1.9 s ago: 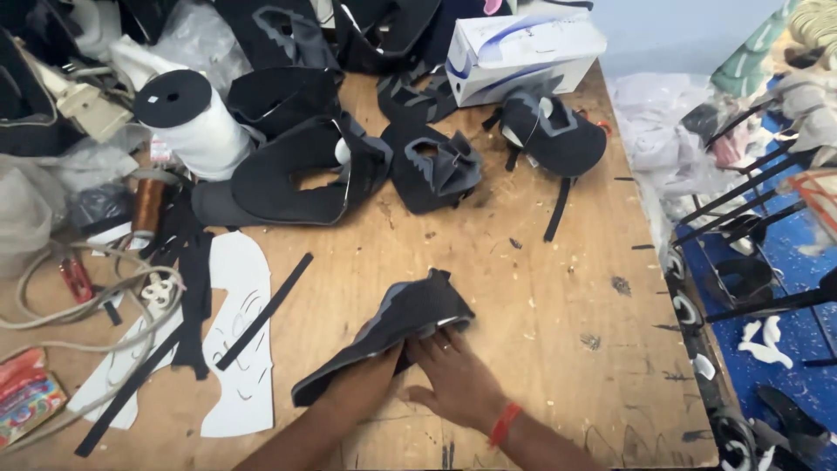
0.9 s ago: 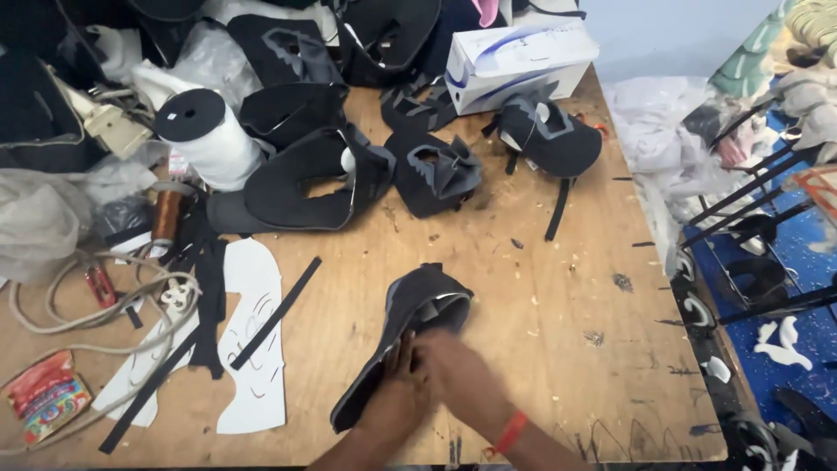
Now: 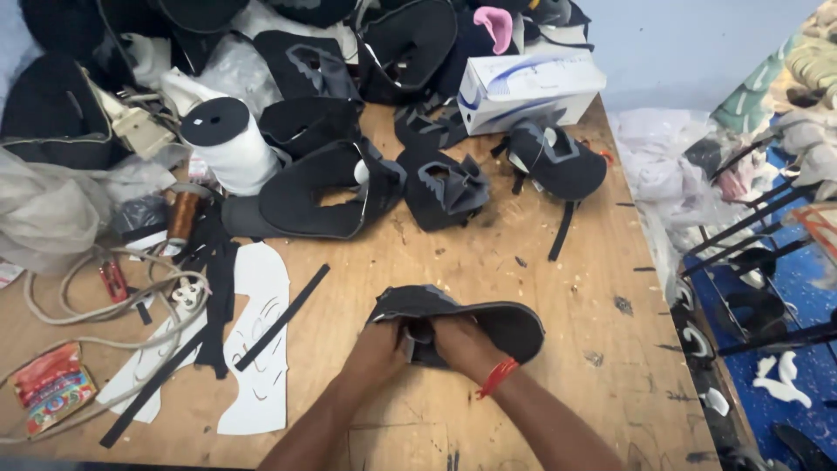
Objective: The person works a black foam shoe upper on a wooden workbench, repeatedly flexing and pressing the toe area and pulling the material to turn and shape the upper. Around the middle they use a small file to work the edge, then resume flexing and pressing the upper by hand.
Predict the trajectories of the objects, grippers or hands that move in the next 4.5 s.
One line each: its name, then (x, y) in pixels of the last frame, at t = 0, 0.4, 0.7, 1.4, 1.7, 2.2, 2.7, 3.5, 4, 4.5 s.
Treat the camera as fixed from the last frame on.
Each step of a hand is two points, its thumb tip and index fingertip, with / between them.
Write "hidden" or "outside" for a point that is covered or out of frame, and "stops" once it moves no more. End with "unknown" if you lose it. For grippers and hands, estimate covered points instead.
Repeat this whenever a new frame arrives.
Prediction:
black shoe upper with grey trim: (451, 324) (457, 336) (464, 337) (464, 333) (468, 340) (461, 350) (474, 339) (462, 343) hidden hidden
black shoe upper with grey trim and white lining: (330, 191) (330, 191) (330, 191) (330, 191) (330, 191) (330, 191) (330, 191) (330, 191) (330, 191) (349, 199)
left hand: (405, 333)/(408, 313) (412, 350)/(421, 325) (419, 361)/(425, 342) (420, 361)/(426, 346) (429, 386)/(428, 353) (465, 411)/(445, 349) (465, 439)/(454, 378) (479, 424)/(511, 391) (353, 358)/(374, 322) (414, 213)/(388, 204)
right hand: (435, 327)/(418, 303) (434, 349)/(423, 319) (443, 333)/(438, 312) (451, 336)/(439, 320) (463, 355)/(450, 337) (461, 407)/(441, 395) (439, 366)/(430, 344) (449, 405)/(430, 387) unknown

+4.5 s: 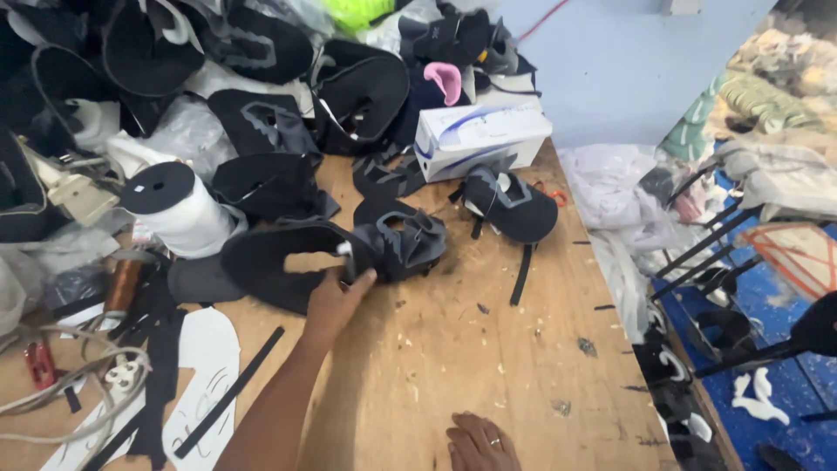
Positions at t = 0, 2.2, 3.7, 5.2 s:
black shoe upper with grey trim and white lining: (301, 264) outside (349, 364) (414, 359)
left hand: (366, 275)/(341, 266) outside (372, 421)/(375, 379) (385, 423)/(385, 404)
right hand: (455, 444)/(454, 434) outside/(418, 456) outside (424, 383)/(415, 372)

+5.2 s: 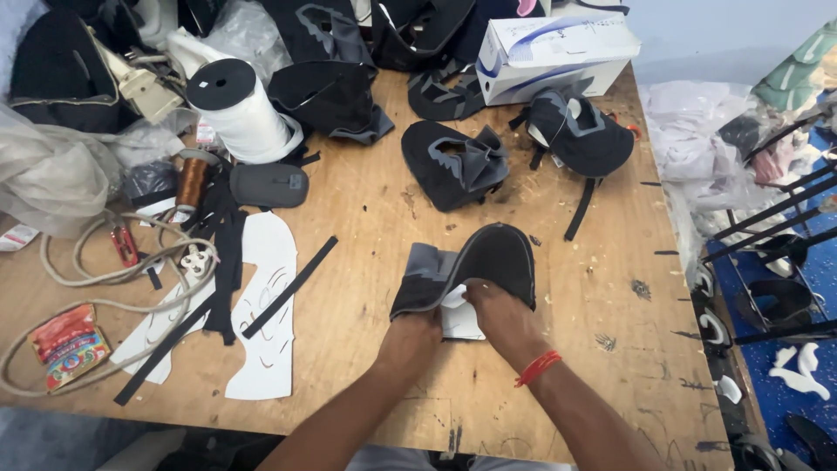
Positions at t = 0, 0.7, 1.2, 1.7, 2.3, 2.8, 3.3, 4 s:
black shoe upper with grey trim and white lining: (464, 279) (467, 279) (430, 287) (457, 274) (438, 267) (484, 257) (486, 304) (481, 314)
left hand: (431, 332)/(433, 316) (427, 335)/(429, 330) (430, 330)/(434, 294) (434, 323)/(439, 290) (465, 329)/(459, 296) (468, 324)/(456, 290) (477, 330)/(471, 299) (474, 360)/(474, 328)
right hand: (477, 299)/(468, 289) (474, 302)/(479, 289) (444, 322)/(431, 300) (470, 303)/(469, 284) (428, 290)/(435, 292) (459, 279)/(458, 266) (473, 319)/(470, 307) (472, 334)/(466, 328)

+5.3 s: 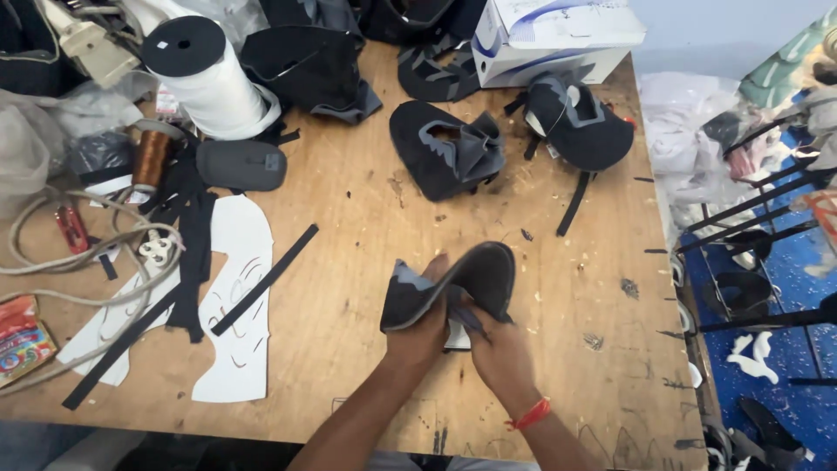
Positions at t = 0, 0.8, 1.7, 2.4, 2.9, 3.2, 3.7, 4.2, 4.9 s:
black shoe upper with grey trim and white lining: (451, 290) (437, 291) (458, 297) (459, 302) (378, 299) (395, 317) (393, 310) (390, 298) (397, 309)
left hand: (443, 286)/(442, 262) (425, 315)/(434, 293) (424, 359)/(432, 340) (472, 390)/(475, 382) (405, 301)/(403, 281) (414, 325)/(417, 293) (420, 310)/(427, 290) (417, 305)/(419, 286) (415, 326)/(424, 300)
right hand: (471, 329)/(463, 304) (460, 333)/(450, 305) (476, 315)/(467, 293) (430, 311)/(427, 290) (432, 304)/(426, 290) (443, 324)/(431, 293) (445, 328)/(433, 307) (433, 324)/(432, 315) (442, 335)/(439, 330)

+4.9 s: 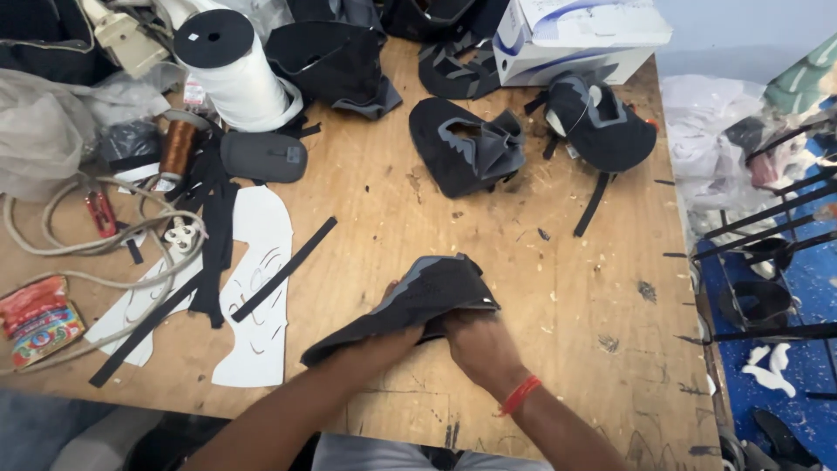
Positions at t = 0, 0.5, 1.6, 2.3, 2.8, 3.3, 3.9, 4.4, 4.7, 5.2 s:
black shoe upper with grey trim and white lining: (408, 304) (409, 306) (409, 290) (427, 308) (453, 296) (467, 299) (469, 291) (472, 298) (472, 302) (475, 308)
left hand: (425, 321)/(436, 296) (419, 335)/(425, 294) (437, 384)/(441, 344) (440, 331)/(436, 296) (420, 317)/(419, 291) (423, 317)/(430, 293) (434, 312)/(432, 298) (434, 324)/(432, 310) (443, 336)/(443, 309) (437, 352)/(441, 316)
right hand: (453, 330)/(450, 326) (415, 376)/(427, 319) (424, 335)/(412, 312) (424, 376)/(421, 380) (443, 310)/(424, 281) (437, 299)/(435, 277) (453, 294)/(442, 275) (461, 300)/(448, 279) (463, 314)/(451, 294) (474, 317)/(458, 293)

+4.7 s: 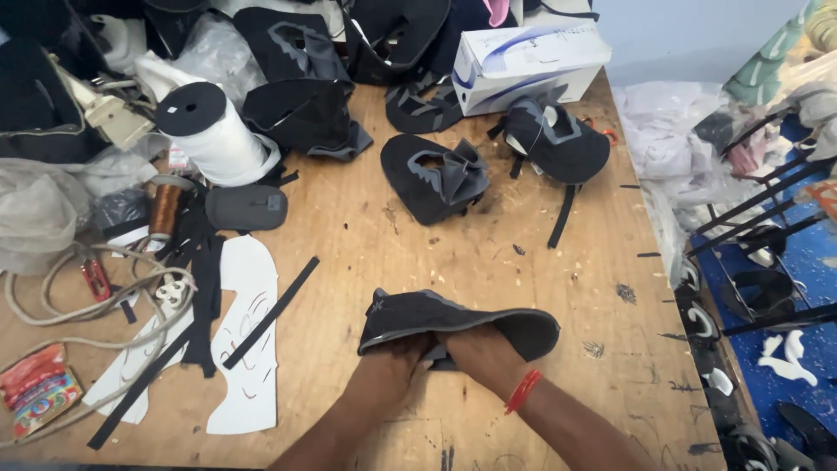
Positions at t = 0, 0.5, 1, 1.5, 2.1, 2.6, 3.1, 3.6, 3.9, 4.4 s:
black shoe upper with grey trim and white lining: (455, 327) (459, 333) (453, 344) (464, 334) (437, 328) (399, 325) (441, 354) (414, 351) (319, 436) (406, 383)
left hand: (429, 364)/(428, 337) (426, 381)/(428, 343) (444, 402)/(429, 342) (451, 440)/(441, 360) (436, 430)/(447, 401) (378, 349)/(376, 334) (411, 423)/(404, 374) (430, 468)/(415, 401) (299, 364)/(334, 393) (283, 369)/(343, 395)
right hand: (447, 340)/(435, 321) (460, 342)/(442, 320) (462, 383)/(437, 365) (454, 345)/(445, 319) (394, 390)/(382, 362) (413, 390)/(416, 342) (459, 348)/(445, 339) (474, 361)/(455, 364) outside/(379, 460) (414, 459)/(404, 429)

